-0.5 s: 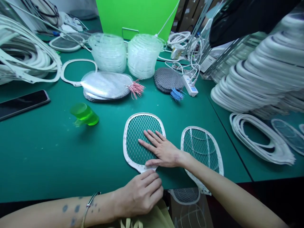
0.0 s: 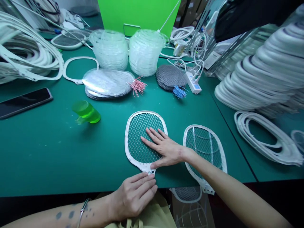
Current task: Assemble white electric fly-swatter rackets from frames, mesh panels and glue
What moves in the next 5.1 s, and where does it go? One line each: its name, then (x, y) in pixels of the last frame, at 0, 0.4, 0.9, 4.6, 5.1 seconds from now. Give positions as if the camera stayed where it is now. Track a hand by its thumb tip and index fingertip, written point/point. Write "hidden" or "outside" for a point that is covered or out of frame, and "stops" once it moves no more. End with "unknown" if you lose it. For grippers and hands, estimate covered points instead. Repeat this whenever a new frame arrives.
translucent plastic rib spacer: hidden hidden hidden (101, 34) (99, 8)
right hand: (150, 169)/(141, 137) (150, 168)/(141, 137) (150, 168)/(141, 138) (110, 40)/(114, 38) (108, 19)/(114, 16)

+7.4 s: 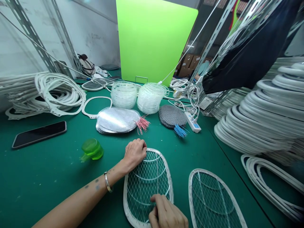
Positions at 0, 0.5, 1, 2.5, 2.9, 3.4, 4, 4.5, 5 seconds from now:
white racket frame with mesh (base half): (148, 187) (149, 186) (147, 180) (149, 187) (148, 186) (149, 184) (148, 184) (148, 182) (146, 191)
left hand: (145, 147)/(145, 149) (144, 147)/(144, 149) (143, 147)/(144, 149) (137, 225)/outside (138, 225)/outside (137, 225)/outside (137, 225)/outside outside/(150, 212) (139, 153)/(139, 154)

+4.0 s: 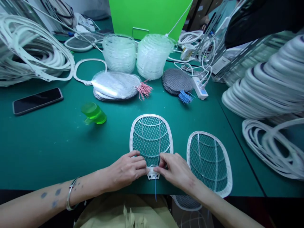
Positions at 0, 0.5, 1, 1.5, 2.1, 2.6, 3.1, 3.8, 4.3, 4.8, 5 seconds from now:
white racket frame with mesh (base half): (152, 142) (152, 141) (150, 146) (150, 131) (153, 132) (149, 142) stops
translucent plastic rib spacer: (152, 140) (152, 139) (150, 143) (151, 129) (153, 131) (149, 139) stops
left hand: (143, 168)/(149, 172) (140, 171)/(154, 161) (142, 118)/(142, 119) (148, 114)/(146, 114) (142, 113)/(142, 114) (138, 130)/(140, 117) (147, 126)/(149, 112) (165, 127)/(168, 119) (138, 139)/(142, 124) (127, 85)/(124, 79) (129, 88)/(123, 81)
right hand: (155, 168)/(163, 169) (156, 166)/(161, 167) (160, 122)/(163, 125) (150, 116)/(158, 116) (159, 118)/(164, 114) (165, 148)/(168, 133) (163, 150)/(171, 133) (165, 148)/(169, 133) (162, 160)/(167, 141) (153, 118)/(152, 117) (137, 90)/(140, 93)

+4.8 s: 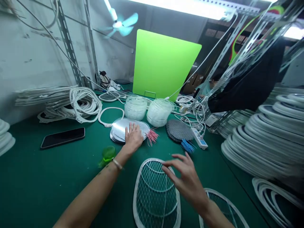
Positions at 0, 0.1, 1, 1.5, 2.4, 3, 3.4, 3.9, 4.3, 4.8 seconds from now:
silver mesh panel with red wire: (129, 130) (130, 131) (137, 131) (172, 185) (159, 201) (157, 196) (158, 197) (158, 196) (159, 194) (158, 191)
left hand: (141, 133)/(139, 127) (140, 134)/(136, 127) (135, 128)/(142, 120) unknown
right hand: (162, 168)/(161, 166) (149, 139)/(151, 141) (160, 114)/(153, 125) (192, 210)/(176, 190) (160, 211)/(164, 215) (160, 208)/(161, 212) (161, 208)/(162, 213) (160, 207)/(161, 214) (161, 208)/(159, 211) outside/(166, 226)

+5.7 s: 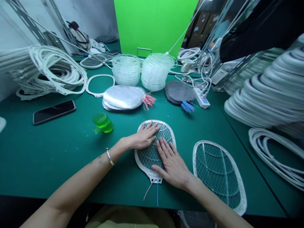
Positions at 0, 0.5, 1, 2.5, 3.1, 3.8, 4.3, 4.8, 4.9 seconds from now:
left hand: (158, 138)/(162, 127) (157, 143)/(160, 130) (145, 181)/(160, 175) (155, 199)/(160, 200) (153, 137)/(153, 124) (144, 133)/(147, 125) (146, 131)/(147, 121) (151, 136)/(152, 126) (152, 135)/(152, 126)
right hand: (152, 165)/(155, 142) (152, 171)/(154, 141) (152, 171)/(149, 144) (155, 180)/(150, 143) (154, 163)/(153, 140) (155, 146)/(160, 126) unknown

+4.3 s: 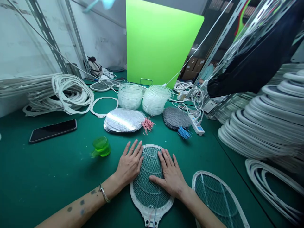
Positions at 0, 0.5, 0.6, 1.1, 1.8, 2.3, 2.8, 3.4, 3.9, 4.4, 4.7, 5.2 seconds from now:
white racket frame with mesh (cover half): (219, 202) (219, 202) (219, 202) outside (161, 187) (155, 177) stops
left hand: (144, 158)/(146, 147) (149, 163)/(151, 152) (150, 163)/(150, 152) (173, 184)/(175, 179) (144, 171)/(143, 174) (140, 168)/(136, 163) (137, 173)/(134, 163) (136, 173)/(135, 164) (135, 173)/(134, 165) (135, 171)/(133, 168) stops

